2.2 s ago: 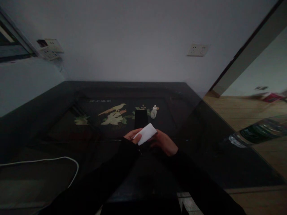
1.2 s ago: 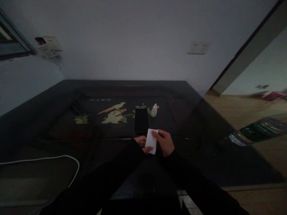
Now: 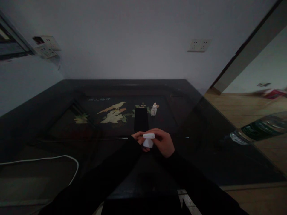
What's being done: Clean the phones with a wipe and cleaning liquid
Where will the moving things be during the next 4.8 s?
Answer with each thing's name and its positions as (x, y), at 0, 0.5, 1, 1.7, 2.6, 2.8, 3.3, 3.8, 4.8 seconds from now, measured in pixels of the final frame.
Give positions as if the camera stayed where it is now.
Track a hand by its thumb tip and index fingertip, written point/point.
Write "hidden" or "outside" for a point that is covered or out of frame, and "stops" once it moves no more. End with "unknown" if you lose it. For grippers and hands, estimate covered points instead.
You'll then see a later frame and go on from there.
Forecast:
white folded wipe: (148, 140) (148, 139) (148, 133) (156, 128) (153, 122) stops
left hand: (148, 135)/(148, 136) (145, 135)/(148, 138) (148, 136)/(146, 134) (148, 137)/(147, 135) (138, 130)/(139, 126) (140, 132)/(135, 119) (142, 133)/(141, 122) (142, 135)/(134, 116) (142, 136)/(136, 117)
right hand: (150, 137)/(146, 135) (155, 139)/(144, 138) (156, 127)/(152, 128) (157, 126)/(159, 117) (152, 125)/(150, 121) (152, 125)/(150, 120) (153, 126)/(152, 121) (151, 124)/(149, 119) (153, 124)/(149, 118)

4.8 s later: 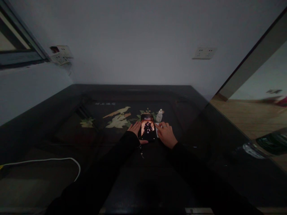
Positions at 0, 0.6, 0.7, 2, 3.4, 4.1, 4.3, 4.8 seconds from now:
black smartphone: (148, 127) (148, 127) (148, 127) (145, 127) (155, 136) (156, 137) stops
black phone case: (148, 128) (148, 128) (148, 128) (145, 127) (155, 137) stops
left hand: (146, 143)/(141, 123) (147, 143)/(140, 123) (147, 143)/(140, 123) (144, 127)/(140, 120) (142, 143)/(142, 142) (141, 147)/(143, 146) (140, 149)/(143, 147) (139, 150)/(142, 150)
right hand: (159, 131)/(155, 124) (158, 131)/(154, 124) (158, 131)/(154, 124) (156, 130)/(154, 126) (164, 130)/(164, 130) (167, 129)/(166, 131) stops

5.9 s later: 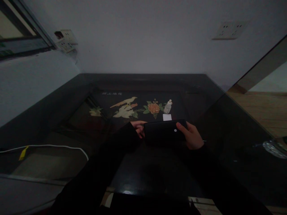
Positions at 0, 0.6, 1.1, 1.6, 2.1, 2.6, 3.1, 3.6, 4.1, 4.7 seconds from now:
black smartphone: (165, 131) (164, 132) (164, 132) (163, 131) (164, 131) (166, 133) (162, 129) (160, 129) (151, 125) (135, 122)
black phone case: (165, 131) (164, 132) (164, 132) (163, 131) (164, 131) (166, 133) (162, 130) (159, 132) (152, 133) (154, 128)
left hand: (146, 128)/(148, 124) (146, 129)/(146, 130) (147, 129)/(147, 127) (146, 128)/(147, 126) (145, 125)/(148, 125) (147, 127)/(149, 125) (147, 132)/(149, 116) (146, 138)/(145, 117) unknown
right hand: (176, 123)/(176, 125) (175, 125)/(174, 128) (174, 125)/(174, 128) (174, 125)/(173, 127) (175, 126)/(175, 126) (176, 125)/(176, 126) (174, 122)/(173, 125) (172, 126)/(171, 125) (167, 129)/(166, 122) (159, 137)/(157, 132)

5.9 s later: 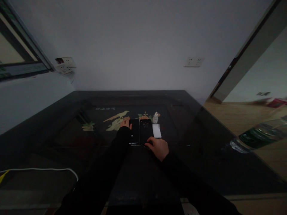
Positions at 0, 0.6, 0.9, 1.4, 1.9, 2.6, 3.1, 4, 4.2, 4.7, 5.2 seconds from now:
white bottle cap: (157, 113) (157, 114) (156, 113) (156, 113) (156, 113) (164, 110) (158, 123) (156, 113) stops
left hand: (131, 125)/(130, 119) (156, 122)/(152, 117) (157, 121)/(154, 119) (158, 121)/(154, 119) (158, 121)/(154, 119) (158, 121)/(155, 119) (158, 121)/(155, 119) (159, 121)/(155, 119) (158, 121)/(155, 118) (159, 122)/(155, 118) (143, 125)/(140, 125)
right hand: (147, 142)/(149, 142) (153, 114)/(158, 113) (154, 115)/(155, 114) (155, 115)/(155, 113) (155, 113)/(155, 113) (164, 110)/(164, 110) (160, 120)/(160, 122) (156, 114)/(155, 114) (154, 113)/(158, 114) (157, 114)/(159, 112) (156, 133)/(161, 129)

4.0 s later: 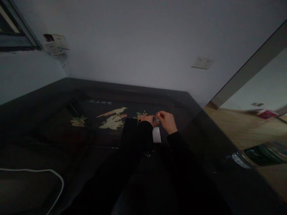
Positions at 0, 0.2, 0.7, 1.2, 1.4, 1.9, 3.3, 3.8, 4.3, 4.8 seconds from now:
white folded wipe: (157, 135) (157, 135) (157, 135) (156, 134) (156, 134) (164, 127) (138, 139) (140, 143) (142, 144) (143, 147)
black phone case: hidden hidden hidden (145, 133) (145, 133) (137, 130) (138, 131) (137, 130) (137, 129) hidden
left hand: (159, 123)/(155, 120) (159, 123)/(155, 120) (159, 124)/(155, 119) (142, 126)/(138, 125) (141, 132)/(138, 128) (134, 125)/(133, 120) (131, 131)/(141, 128) (129, 129)/(140, 126) (133, 130)/(135, 124) unknown
right hand: (157, 115)/(156, 115) (156, 114)/(159, 116) (159, 116)/(160, 114) (155, 136)/(160, 132) (155, 132)/(158, 129) (164, 128)/(164, 123) (139, 140)/(135, 130) (143, 141)/(137, 135) (144, 140)/(138, 136) (137, 147)/(137, 139)

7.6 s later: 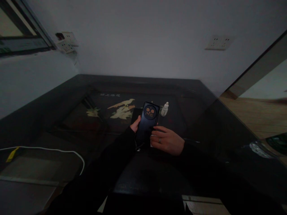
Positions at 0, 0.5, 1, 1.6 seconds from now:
white folded wipe: (152, 143) (152, 149) (154, 142) (167, 123)
black phone case: (147, 124) (148, 125) (150, 125) (151, 137)
right hand: (153, 142)/(153, 144) (152, 144)/(148, 145) (156, 142)/(153, 143) (171, 129)/(166, 129)

